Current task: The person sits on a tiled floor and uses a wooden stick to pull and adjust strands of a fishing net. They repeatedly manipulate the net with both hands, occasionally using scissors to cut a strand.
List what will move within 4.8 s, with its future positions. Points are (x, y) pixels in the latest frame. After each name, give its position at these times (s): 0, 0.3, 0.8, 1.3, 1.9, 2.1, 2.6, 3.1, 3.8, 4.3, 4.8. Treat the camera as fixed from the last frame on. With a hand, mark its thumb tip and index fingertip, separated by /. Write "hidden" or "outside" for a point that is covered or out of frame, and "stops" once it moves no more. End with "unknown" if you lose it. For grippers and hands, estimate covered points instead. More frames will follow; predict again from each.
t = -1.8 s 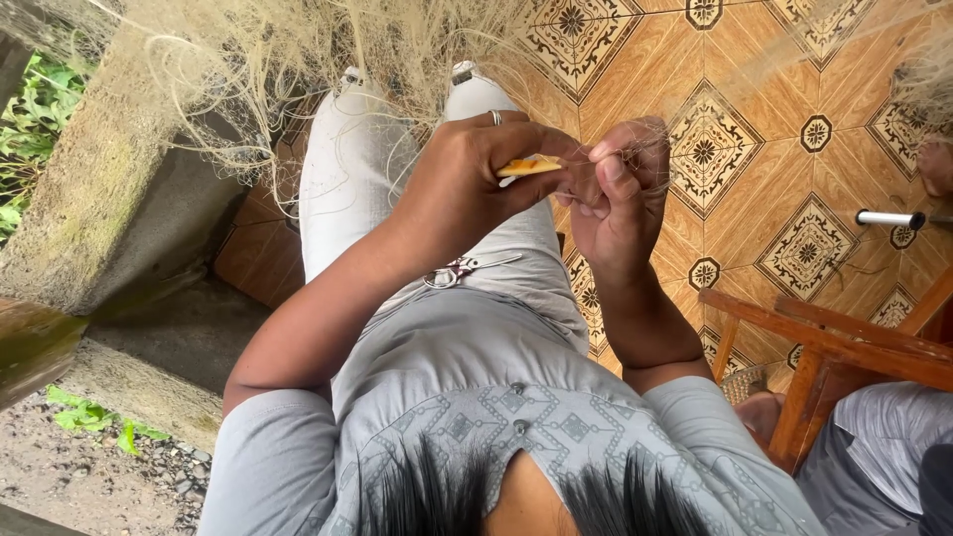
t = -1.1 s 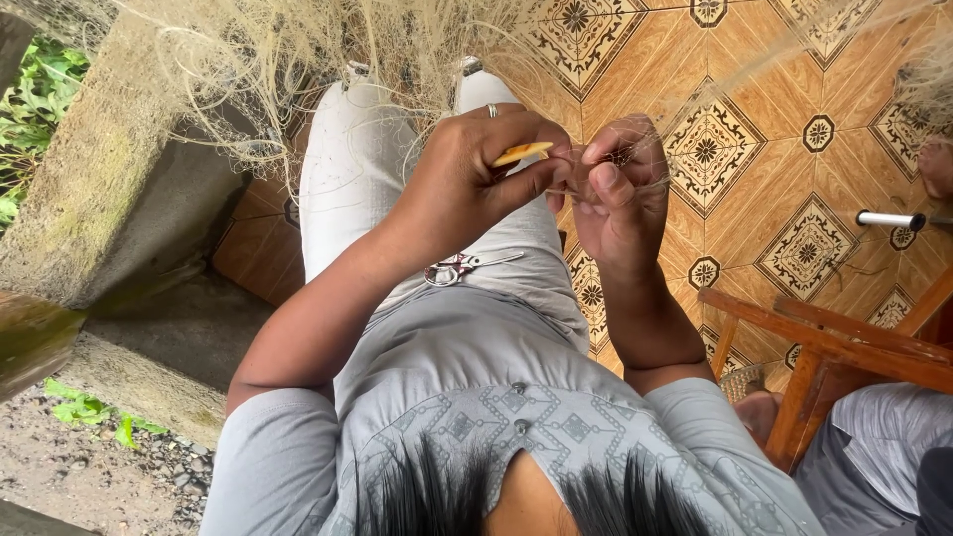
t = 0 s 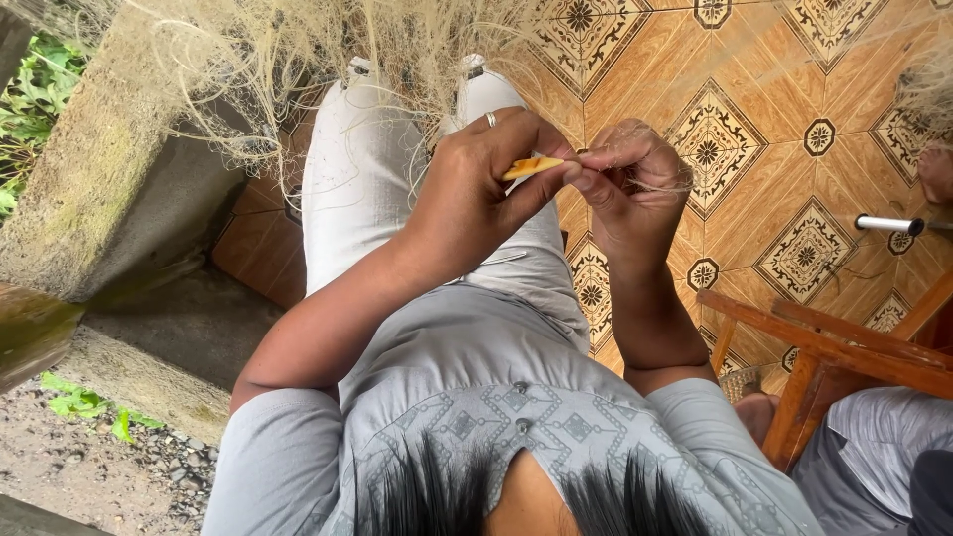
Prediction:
yellow wooden netting needle: (530, 167) (530, 167) (534, 161) (535, 160) (535, 168) (536, 171) (527, 180) (477, 246) (475, 274) (440, 344) (416, 204)
pale nylon fishing net: (360, 48) (360, 48) (361, 46) (357, 44) (356, 43) (351, 29) (352, 24) (350, 26) (358, 36) stops
left hand: (575, 164)/(568, 154) (575, 162)/(567, 156) (582, 164)/(565, 163) (583, 168)/(567, 165) (581, 161)/(571, 160) (581, 162)/(580, 153) (564, 168)/(594, 141) (517, 244)/(535, 178) (517, 289)/(481, 155) (499, 325)/(497, 323) (442, 232)/(421, 143)
right hand: (572, 166)/(590, 166) (574, 169)/(590, 164) (579, 163)/(593, 160) (575, 163)/(589, 157) (589, 157)/(599, 150) (590, 152)/(597, 148) (604, 151)/(608, 151) (576, 172)/(583, 166) (603, 159)/(604, 157) (595, 163)/(600, 160) (587, 159)/(592, 154)

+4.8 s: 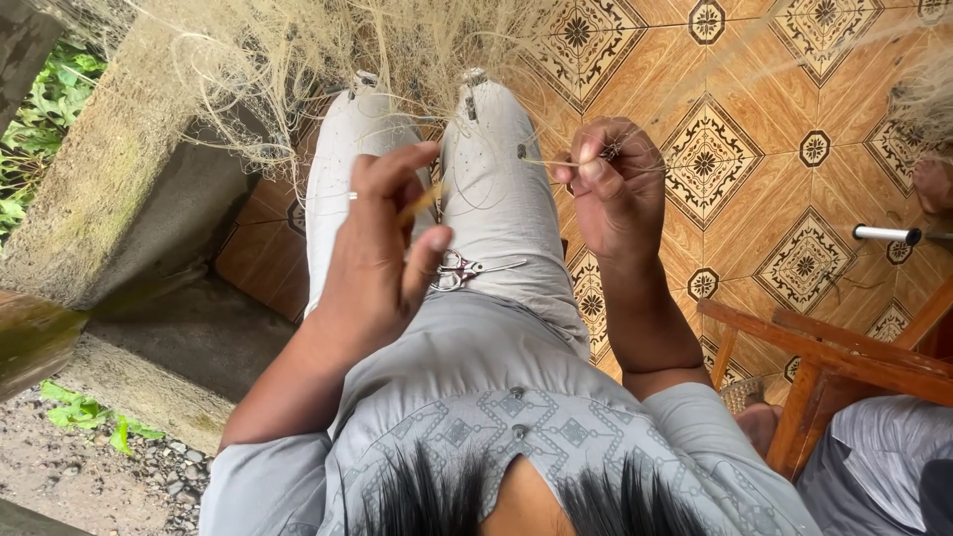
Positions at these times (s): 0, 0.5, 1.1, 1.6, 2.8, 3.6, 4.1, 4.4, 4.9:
yellow wooden netting needle: (418, 204) (450, 173) (460, 147) (486, 165) (624, 378) (438, 243) (508, 222) (414, 179) (360, 227)
left hand: (443, 230)/(423, 146) (488, 166)/(513, 149) (490, 152)/(526, 147) (535, 171)/(550, 172) (643, 410)/(652, 415) (454, 226)/(449, 212) (477, 215)/(515, 190) (410, 183)/(406, 165) (377, 213)/(382, 191)
right hand: (584, 164)/(590, 159) (580, 168)/(582, 166) (573, 185)/(576, 182) (565, 199)/(575, 197) (575, 178)/(576, 171) (575, 166)/(578, 162) (571, 187)/(571, 184) (568, 185)/(570, 176) (567, 192)/(568, 186)

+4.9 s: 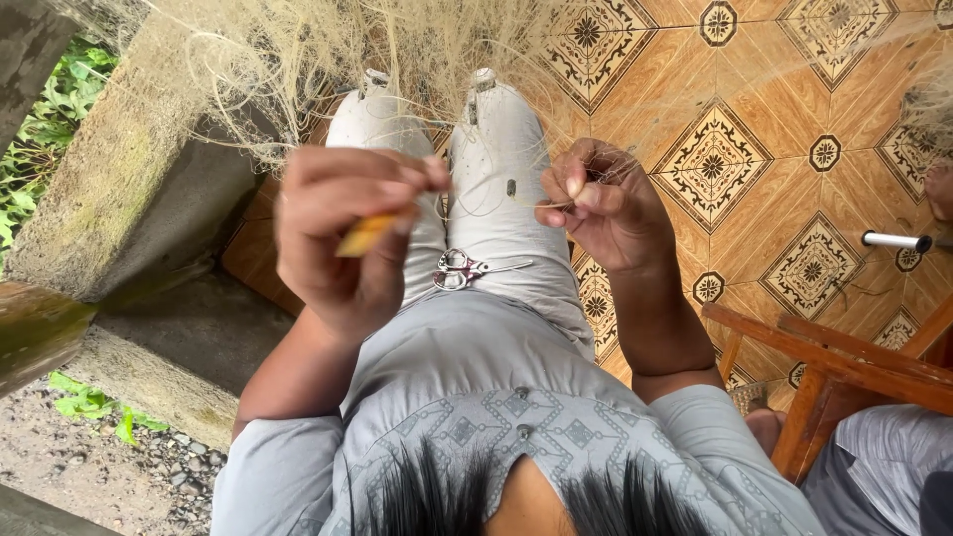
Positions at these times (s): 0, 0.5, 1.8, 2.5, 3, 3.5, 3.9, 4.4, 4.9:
yellow wooden netting needle: (375, 229) (528, 219) (467, 195) (464, 202) (467, 203) (515, 218) (548, 236) (514, 365) (493, 219)
pale nylon fishing net: (375, 45) (381, 42) (388, 39) (384, 38) (381, 37) (377, 35) (369, 36) (349, 34) (342, 42)
left hand: (392, 215)/(397, 193) (480, 206)/(519, 194) (489, 192)/(514, 177) (483, 193)/(512, 177) (486, 194)/(516, 180) (532, 215)/(552, 206) (599, 245)/(605, 252) (495, 358)/(538, 337) (510, 237)/(503, 178)
right hand: (578, 196)/(578, 190) (575, 201)/(571, 199) (569, 193)/(570, 186) (568, 191)/(569, 187) (569, 194)/(568, 191) (557, 194)/(556, 191) (551, 201)/(548, 191) (555, 164)/(560, 158) (546, 172)/(548, 168)

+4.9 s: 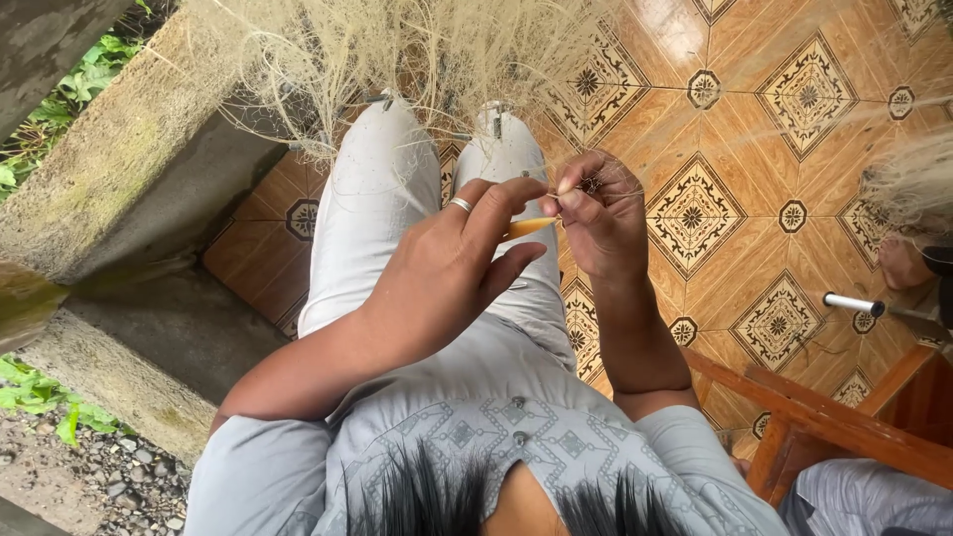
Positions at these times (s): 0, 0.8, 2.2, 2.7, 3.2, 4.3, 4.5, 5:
yellow wooden netting needle: (521, 228) (496, 203) (472, 222) (478, 221) (353, 272) (532, 243) (535, 234) (494, 184)
pale nylon fishing net: (396, 55) (409, 61) (408, 68) (410, 67) (409, 53) (417, 34) (417, 40) (410, 47)
left hand: (535, 246)/(535, 191) (544, 188)/(529, 200) (517, 208)/(512, 213) (526, 205)/(521, 214) (321, 300)/(422, 271) (564, 249)/(559, 244) (571, 251)/(558, 266) (537, 183)/(539, 218)
right hand: (566, 193)/(568, 190) (576, 199)/(574, 197) (564, 215)/(566, 210) (562, 213)/(565, 207) (615, 222)/(623, 192) (632, 230)/(625, 198) (625, 231)/(623, 192) (607, 225)/(607, 206)

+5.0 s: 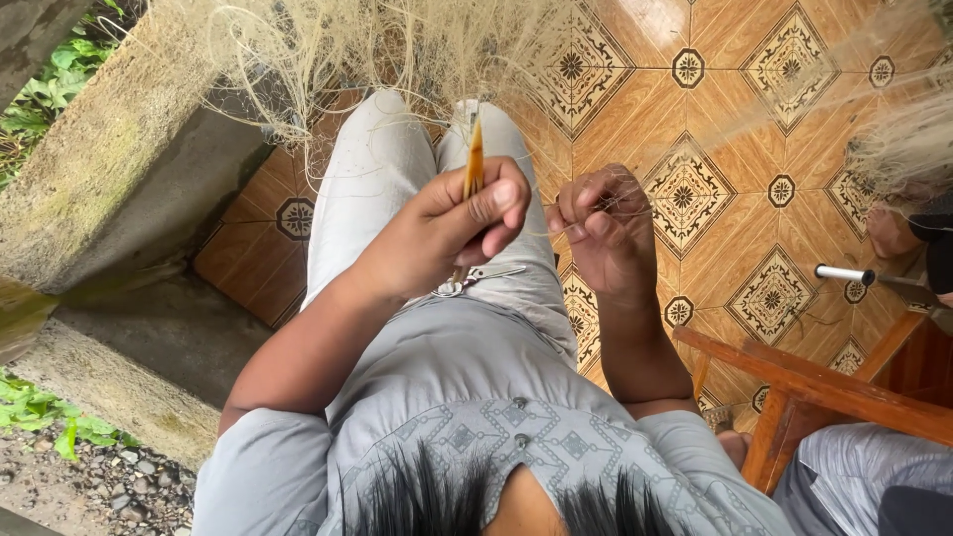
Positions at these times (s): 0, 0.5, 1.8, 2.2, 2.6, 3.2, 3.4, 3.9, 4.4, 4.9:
yellow wooden netting needle: (472, 186) (509, 160) (481, 185) (526, 273) (494, 266) (508, 206) (544, 263) (491, 149) (417, 140) (426, 138)
pale nylon fishing net: (381, 51) (387, 55) (400, 53) (387, 57) (389, 56) (400, 56) (406, 51) (400, 42) stops
left hand: (515, 184)/(520, 218) (563, 180)/(583, 184) (545, 205)/(558, 204) (543, 276)/(551, 267) (516, 268)/(527, 262) (568, 233)/(585, 224) (580, 279)/(581, 255) (565, 164)/(558, 153) (459, 134)/(450, 142) (472, 135)/(460, 140)
right hand: (589, 221)/(589, 202) (556, 218)/(577, 194) (568, 230)/(591, 183) (605, 219)/(607, 177) (583, 209)/(592, 172) (623, 181)/(617, 175) (631, 180)/(621, 171) (617, 175)/(610, 175) (592, 174)/(589, 170) (588, 178)/(587, 175)

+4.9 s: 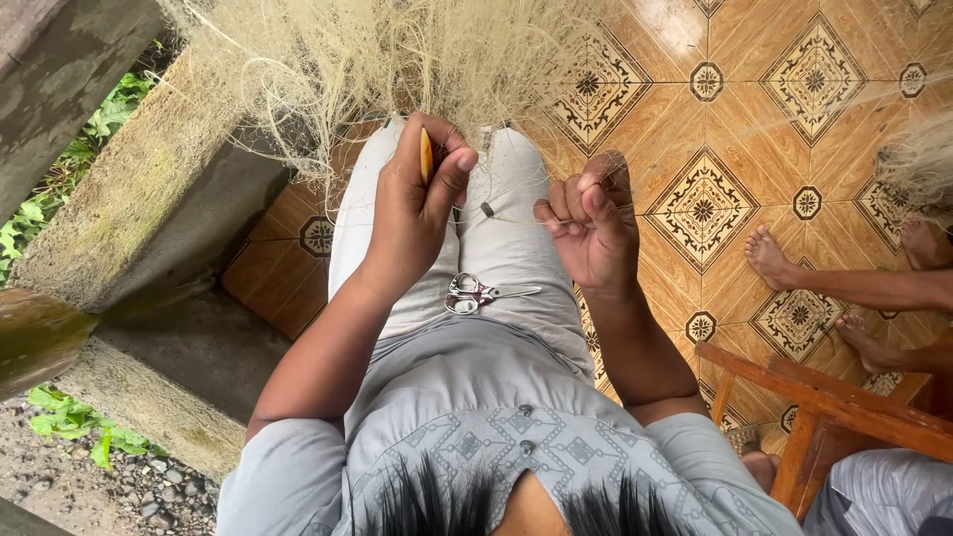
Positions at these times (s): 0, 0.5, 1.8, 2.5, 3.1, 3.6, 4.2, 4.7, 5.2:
yellow wooden netting needle: (426, 155) (446, 165) (451, 175) (473, 198) (432, 257) (420, 289) (344, 252) (399, 363) (429, 283)
pale nylon fishing net: (395, 63) (394, 64) (390, 70) (397, 65) (393, 73) (403, 71) (387, 85) (392, 84) (402, 70)
left hand: (470, 151)/(459, 157) (491, 161)/(478, 164) (499, 170)/(486, 173) (537, 231)/(486, 209) (481, 252)/(472, 198) (467, 283)/(423, 248) (307, 220)/(320, 187) (455, 370)/(469, 279) (493, 282)/(497, 297)
right hand: (589, 190)/(588, 187) (591, 203)/(589, 188) (600, 175)/(602, 161) (582, 188)/(578, 177) (622, 165)/(607, 171) (642, 169)/(625, 175) (652, 158)/(636, 168) (643, 162)/(625, 172) (652, 171)/(635, 180)

